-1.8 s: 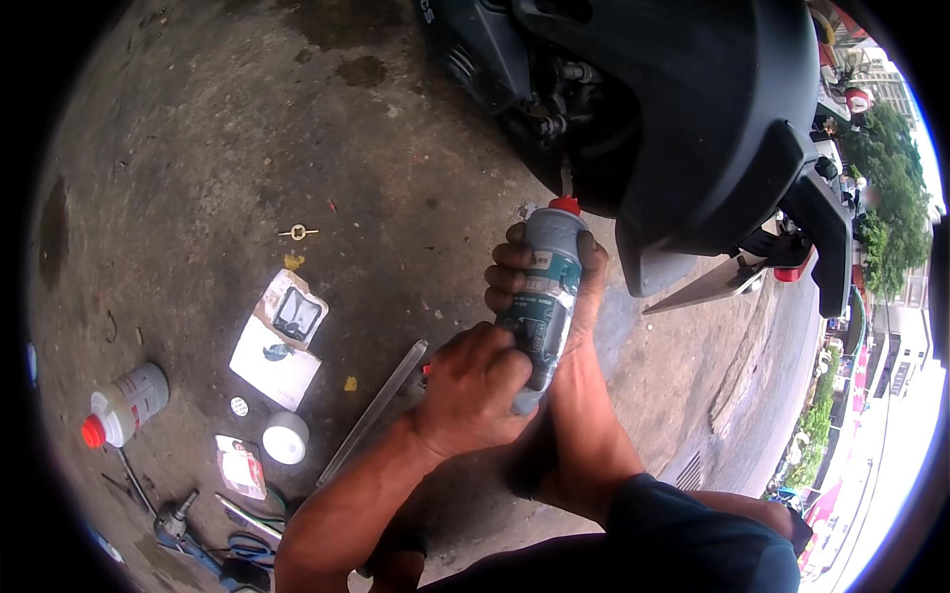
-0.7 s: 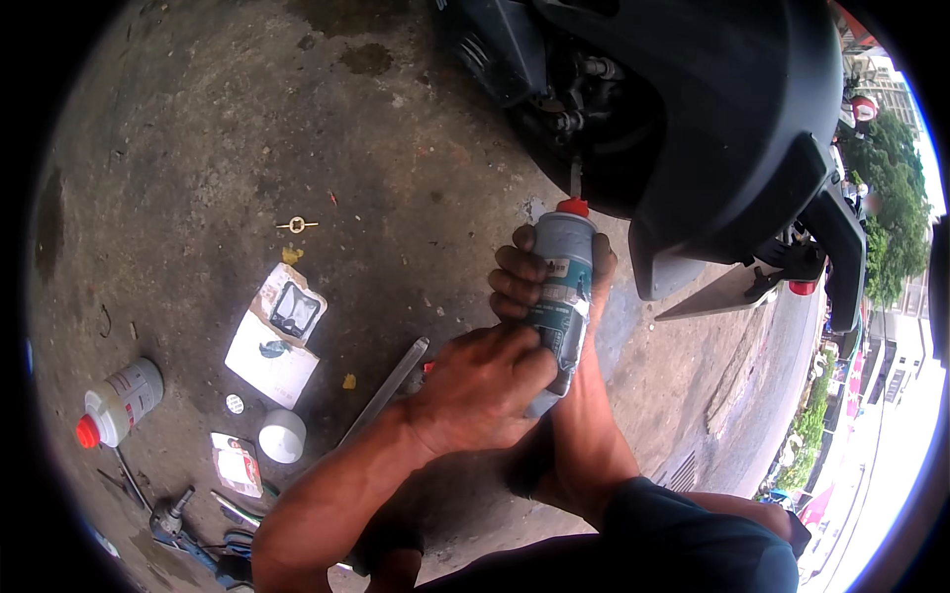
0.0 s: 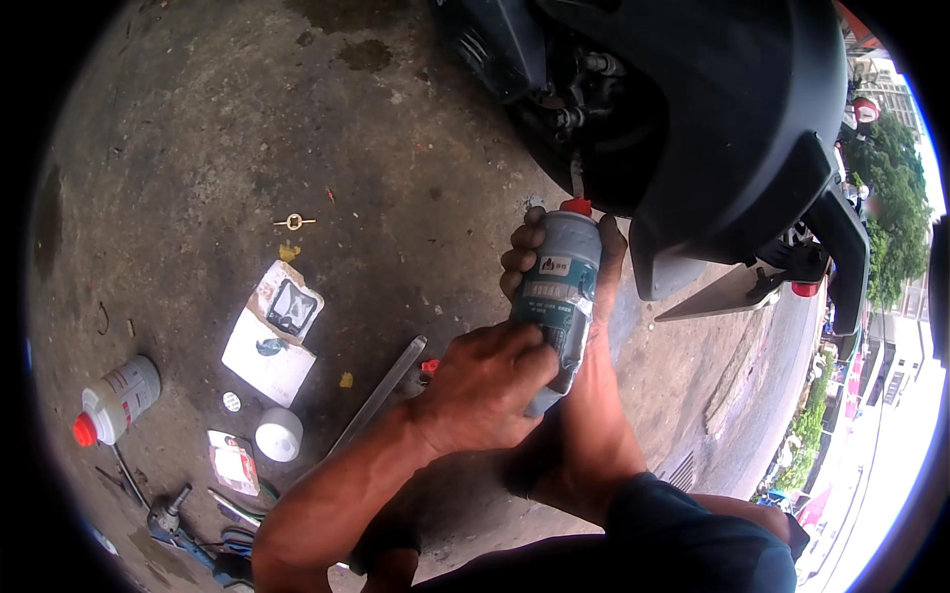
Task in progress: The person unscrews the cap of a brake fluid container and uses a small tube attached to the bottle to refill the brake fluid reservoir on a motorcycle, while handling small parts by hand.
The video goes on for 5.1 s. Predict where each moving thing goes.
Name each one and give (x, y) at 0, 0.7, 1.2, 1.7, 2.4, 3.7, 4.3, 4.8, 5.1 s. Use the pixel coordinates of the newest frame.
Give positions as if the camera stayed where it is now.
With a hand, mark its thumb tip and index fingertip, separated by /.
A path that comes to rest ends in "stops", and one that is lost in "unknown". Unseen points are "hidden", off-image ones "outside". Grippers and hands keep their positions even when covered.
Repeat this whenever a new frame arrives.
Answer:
grey and teal squeeze bottle with red cap and tube: (558, 301) (563, 299) (567, 297) (569, 296) (574, 293) (586, 288) (594, 286) (544, 293) (540, 283)
left hand: (539, 394)/(549, 365) (533, 396)/(550, 365) (530, 393)/(555, 361) (529, 391)/(546, 365) (525, 390)/(557, 364) (533, 391)/(568, 367) (539, 395)/(571, 373) (555, 391)/(523, 368) (539, 350)/(493, 351)
right hand: (615, 217)/(540, 211) (616, 216)/(544, 220) (620, 214)/(545, 214) (620, 214)/(546, 218) (619, 214)/(547, 216) (638, 218)/(559, 213) (642, 210)/(567, 208) (604, 210)/(533, 210) (600, 196)/(525, 203)

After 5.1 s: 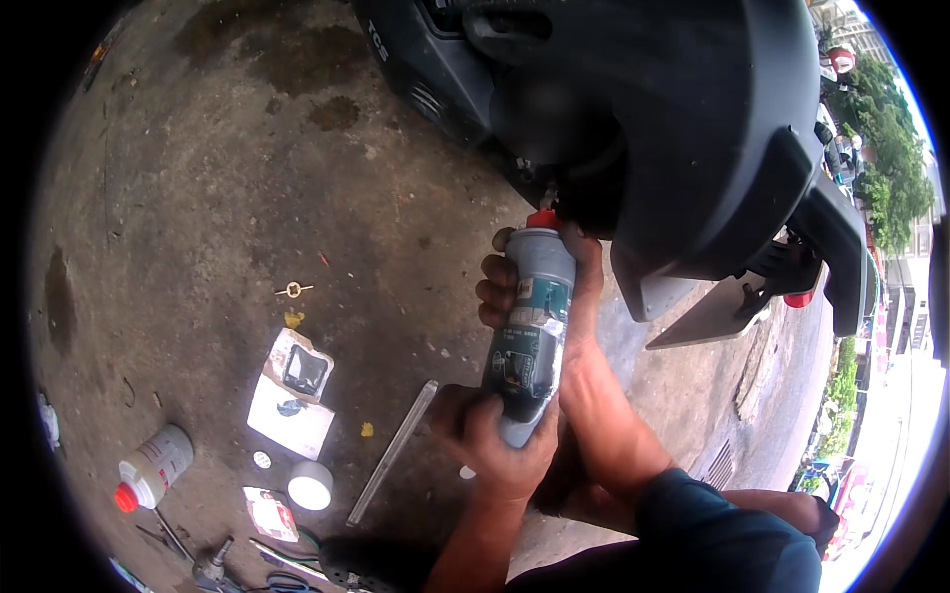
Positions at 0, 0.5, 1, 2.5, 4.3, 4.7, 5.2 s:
grey and teal squeeze bottle with red cap and tube: (530, 322) (540, 324) (544, 320) (551, 329) (551, 320) (513, 322) (506, 314)
left hand: (540, 383)/(490, 395) (539, 404)/(528, 391) (539, 415)/(537, 386) (538, 413)/(545, 393) (517, 422)/(538, 392) (507, 418)/(460, 391) (486, 353)/(445, 362)
right hand: (579, 223)/(505, 244) (582, 228)/(508, 249) (587, 228)/(517, 248) (591, 247)/(522, 263) (582, 239)/(517, 262) (558, 229)/(489, 245) (545, 233)/(481, 252)

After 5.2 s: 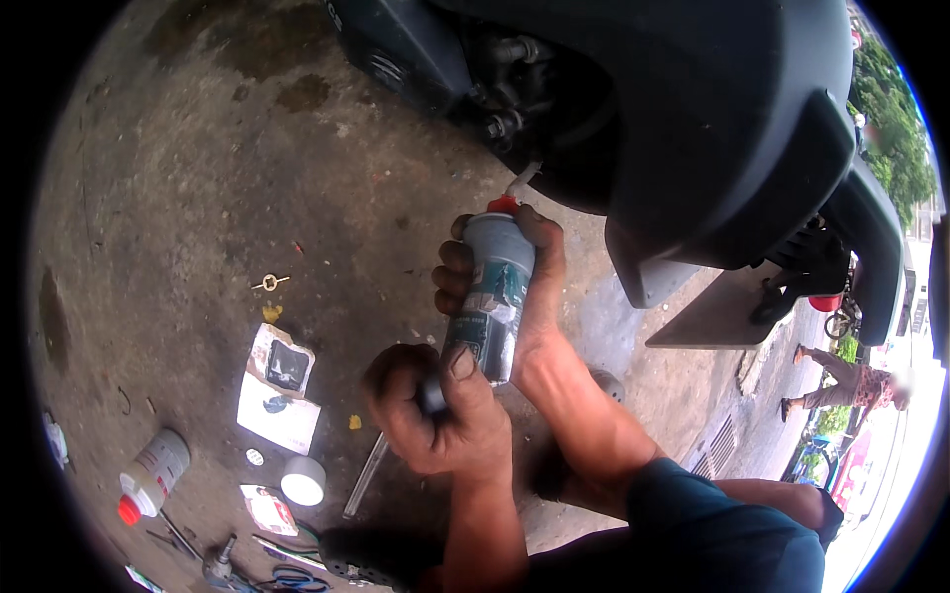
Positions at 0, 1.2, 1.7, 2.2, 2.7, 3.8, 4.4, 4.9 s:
grey and teal squeeze bottle with red cap and tube: (488, 301) (501, 304) (516, 304) (534, 306) (529, 304) (552, 302) (547, 287) (535, 281)
left hand: (464, 349)/(421, 358) (485, 338)/(474, 368) (565, 361)/(497, 364) (543, 365)/(522, 358) (546, 371)/(528, 367) (551, 380)/(549, 358) (535, 346)/(540, 305) (584, 303)/(491, 299)
right hand: (532, 207)/(461, 231) (545, 207)/(461, 226) (546, 219)/(484, 241) (565, 215)/(490, 246) (566, 209)/(489, 223) (569, 213)/(511, 234) (572, 200)/(516, 221) (557, 193)/(512, 215)

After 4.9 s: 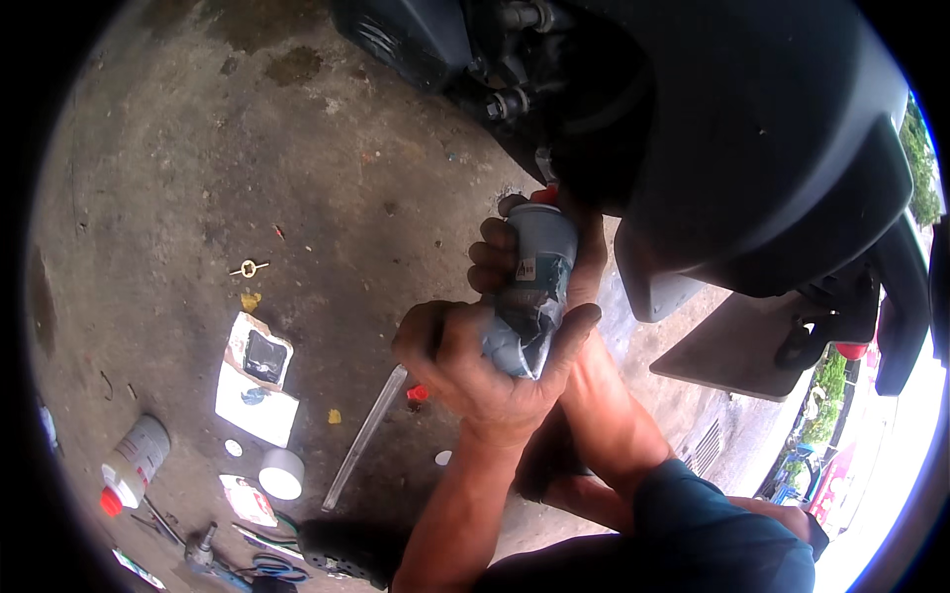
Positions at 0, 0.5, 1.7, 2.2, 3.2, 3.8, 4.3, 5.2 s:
grey and teal squeeze bottle with red cap and tube: (534, 285) (533, 299) (539, 284) (537, 281) (558, 278) (550, 279) (558, 278) (537, 277)
left hand: (587, 313)/(485, 304) (559, 329)/(523, 333) (541, 338)/(528, 331) (536, 343)/(528, 331) (546, 347)/(539, 328) (536, 344)/(527, 329) (554, 345)/(543, 330) (522, 329)/(516, 315)
right hand: (565, 188)/(515, 209) (550, 201)/(494, 232) (544, 198)/(507, 226) (543, 203)/(516, 220) (550, 199)/(524, 228) (552, 190)/(520, 225) (550, 194)/(532, 233) (558, 193)/(517, 217)

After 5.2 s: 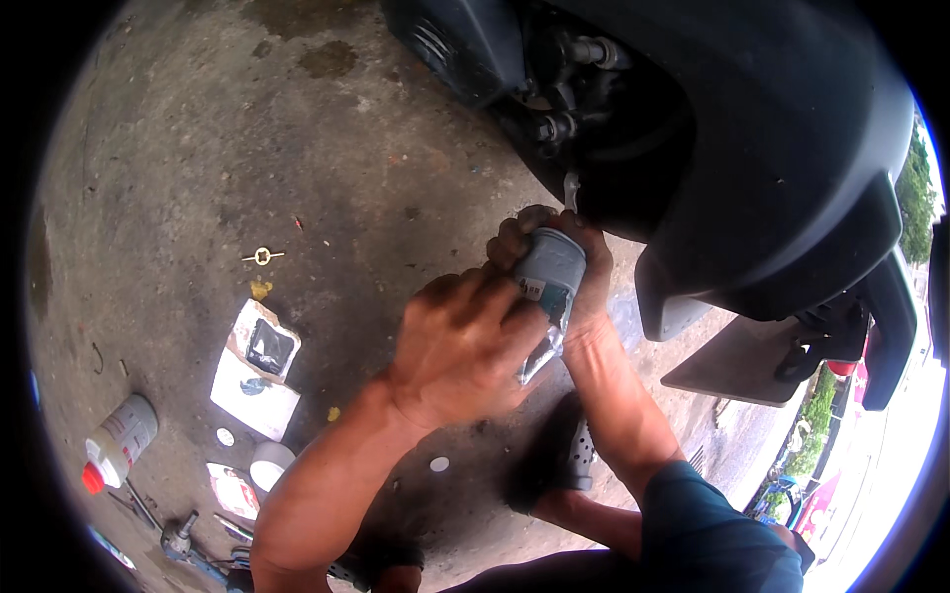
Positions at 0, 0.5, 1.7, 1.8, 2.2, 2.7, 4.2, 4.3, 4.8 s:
grey and teal squeeze bottle with red cap and tube: (548, 292) (563, 310) (582, 294) (579, 294) (586, 293) (591, 293) (561, 292) (555, 289) (510, 266)
left hand: (529, 342)/(527, 327) (554, 366)/(545, 359) (549, 365)/(550, 350) (545, 368)/(544, 354) (541, 361)/(538, 350) (544, 355)/(546, 347) (537, 366)/(541, 344) (535, 378)/(539, 351) (500, 316)/(477, 301)
right hand: (573, 215)/(534, 233) (560, 234)/(532, 260) (554, 224)/(537, 259) (549, 226)/(534, 261) (538, 227)/(541, 256) (544, 222)/(549, 252) (534, 220)/(530, 258) (541, 213)/(528, 253) (518, 177)/(508, 206)

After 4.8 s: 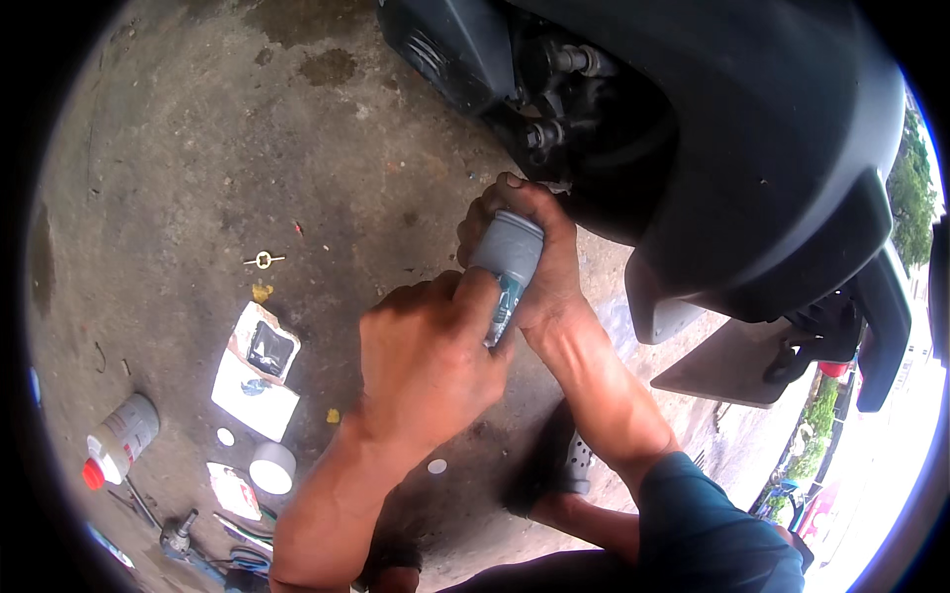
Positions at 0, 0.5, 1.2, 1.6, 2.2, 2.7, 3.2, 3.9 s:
grey and teal squeeze bottle with red cap and tube: (505, 270) (554, 280) (503, 304) (492, 318) (454, 384) hidden hidden hidden
left hand: (493, 320)/(470, 305) (534, 351)/(512, 330) (538, 203)/(525, 195) (574, 162)/(570, 147) (452, 422)/(423, 375) unknown
right hand: (511, 181)/(501, 210) (527, 207)/(526, 237) (588, 247)/(549, 236) (548, 217)/(520, 233) (501, 265)/(445, 273) (350, 235)/(337, 229) (331, 261)/(340, 240) (341, 313)/(349, 265)

